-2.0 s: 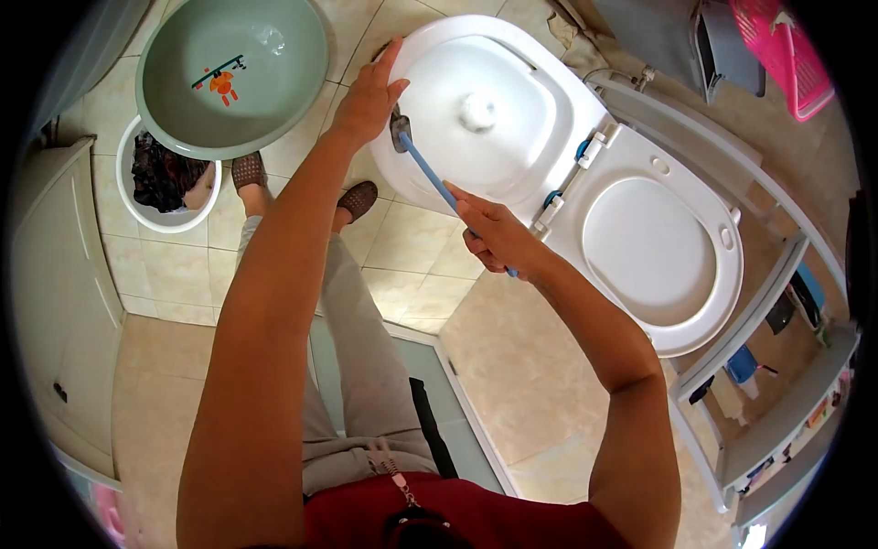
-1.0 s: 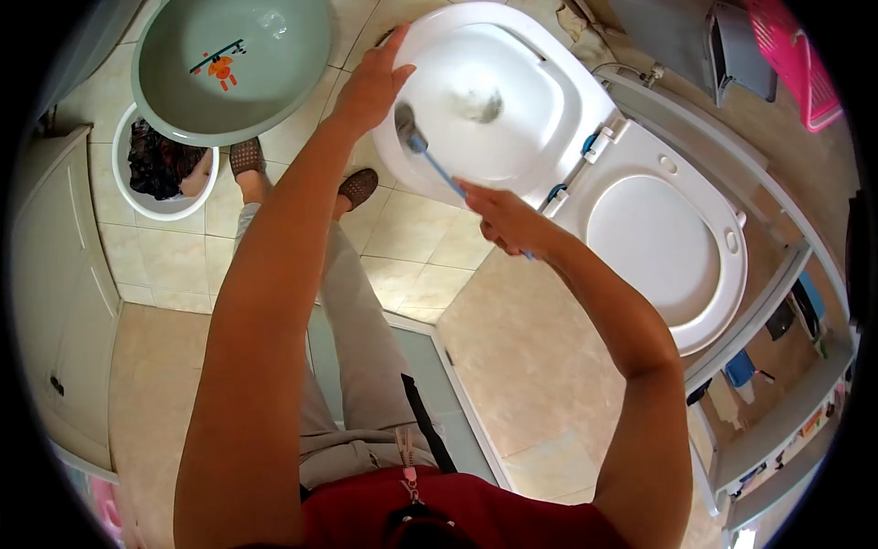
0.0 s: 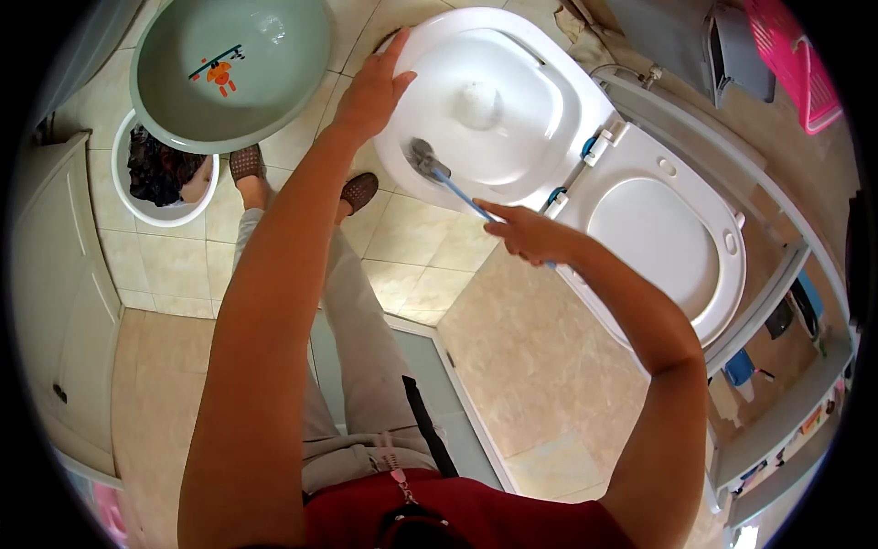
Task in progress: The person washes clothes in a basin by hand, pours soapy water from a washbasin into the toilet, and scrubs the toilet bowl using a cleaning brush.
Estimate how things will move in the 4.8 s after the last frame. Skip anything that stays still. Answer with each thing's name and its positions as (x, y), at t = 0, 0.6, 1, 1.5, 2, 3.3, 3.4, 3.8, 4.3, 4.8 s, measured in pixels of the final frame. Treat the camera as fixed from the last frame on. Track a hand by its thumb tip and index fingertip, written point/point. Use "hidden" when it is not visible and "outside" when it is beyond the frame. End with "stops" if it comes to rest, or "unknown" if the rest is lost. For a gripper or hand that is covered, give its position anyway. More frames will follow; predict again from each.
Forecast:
toilet brush with blue handle: (465, 198) (457, 147) (428, 137) (408, 141) (449, 157) (447, 153) (442, 162) (473, 144) (454, 116) (470, 137)
left hand: (410, 75)/(402, 34) (412, 74)/(403, 34) (421, 115)/(410, 73) (380, 160)/(390, 134) (437, 162)/(444, 151) (436, 159)/(441, 146) (433, 169)/(434, 154) (458, 150)/(460, 141) (447, 119)/(441, 109) (460, 141)/(458, 132)
right hand: (490, 229)/(479, 204) (457, 177)/(461, 156) (406, 155)/(417, 140) (407, 264)/(389, 240) (512, 195)/(526, 185) (508, 198)/(519, 187) stops

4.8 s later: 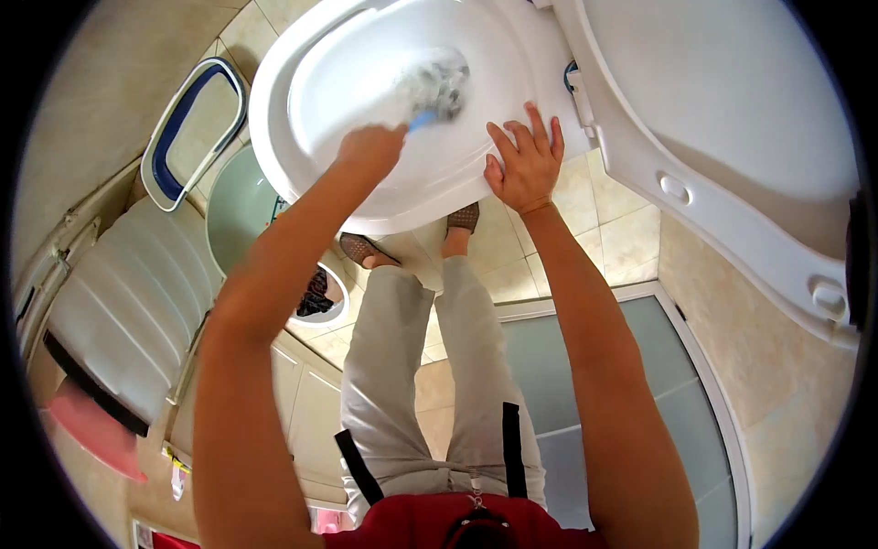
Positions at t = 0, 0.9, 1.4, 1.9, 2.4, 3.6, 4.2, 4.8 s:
toilet brush with blue handle: (414, 125) (439, 167) (472, 144) (460, 158) (449, 139) (426, 116) (377, 193) (350, 120)
left hand: (401, 144)/(404, 132) (420, 186)/(434, 165) (458, 162)/(464, 146) (449, 178)/(454, 165) (439, 155)/(438, 155) (420, 135)/(414, 127) (376, 185)/(393, 188) (307, 175)/(273, 136)

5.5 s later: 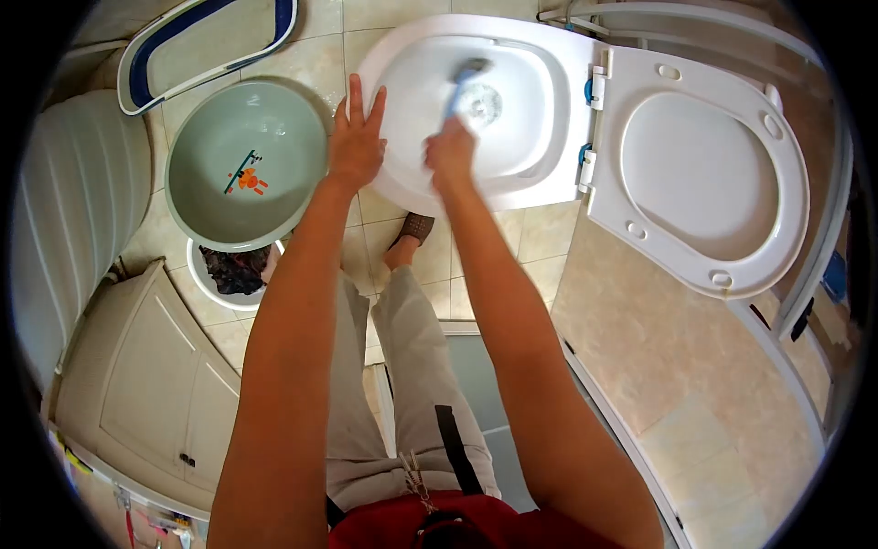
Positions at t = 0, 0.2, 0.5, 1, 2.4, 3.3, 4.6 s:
toilet brush with blue handle: (453, 106) (429, 103) (475, 105) (454, 129) (425, 195) (478, 167) (551, 168)
right hand: (448, 123)/(433, 125) (423, 118)/(411, 125) (467, 108)/(454, 116) (456, 147)/(452, 154) (450, 223)/(449, 215) (495, 183)/(497, 182) (580, 193)/(569, 175)

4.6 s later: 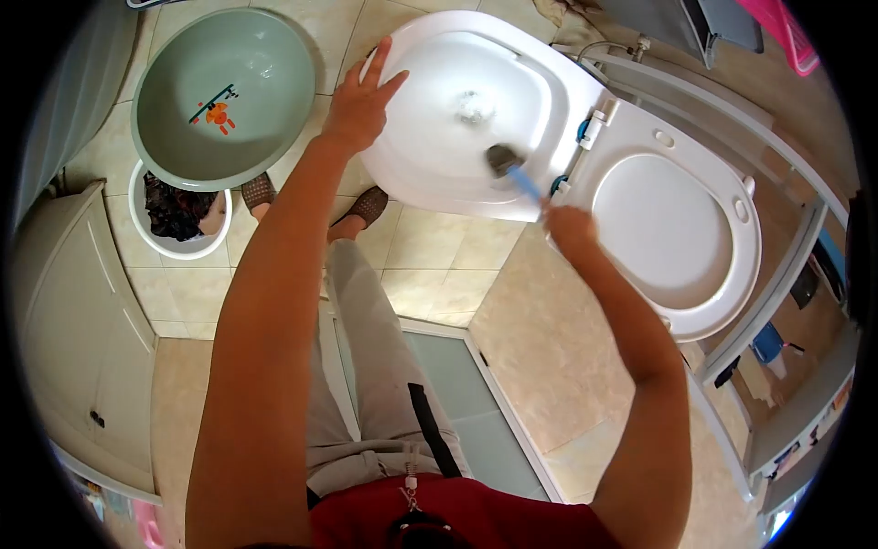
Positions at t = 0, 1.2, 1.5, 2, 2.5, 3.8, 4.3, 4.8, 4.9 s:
toilet brush with blue handle: (530, 188) (485, 184) (573, 140) (569, 184) (578, 131) (496, 137) (413, 176) (442, 171) (474, 194)
right hand: (552, 218)/(545, 199) (503, 210)/(499, 194) (587, 185)/(588, 157) (557, 232)/(570, 211) (570, 142)/(568, 137) (496, 156)/(492, 155) (424, 205)/(410, 191) (452, 200)/(448, 179) (498, 228)/(494, 205)

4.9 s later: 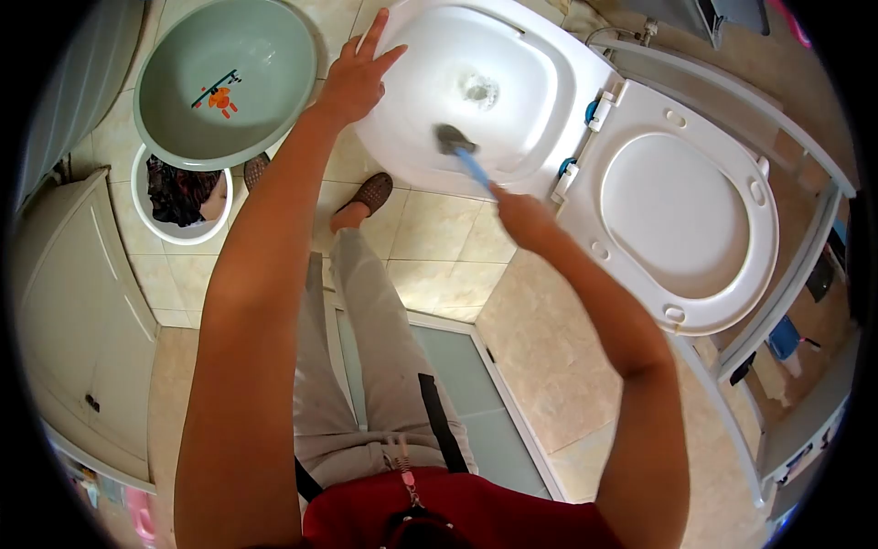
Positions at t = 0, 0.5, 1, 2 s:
toilet brush with blue handle: (477, 172) (509, 146) (488, 116) (419, 134)
left hand: (370, 81)/(404, 47) (370, 79)/(401, 45) (366, 79)/(398, 47) (327, 85)/(312, 48)
right hand: (503, 207)/(499, 184) (522, 169)/(527, 170) (496, 139)/(501, 135) (421, 151)/(430, 139)

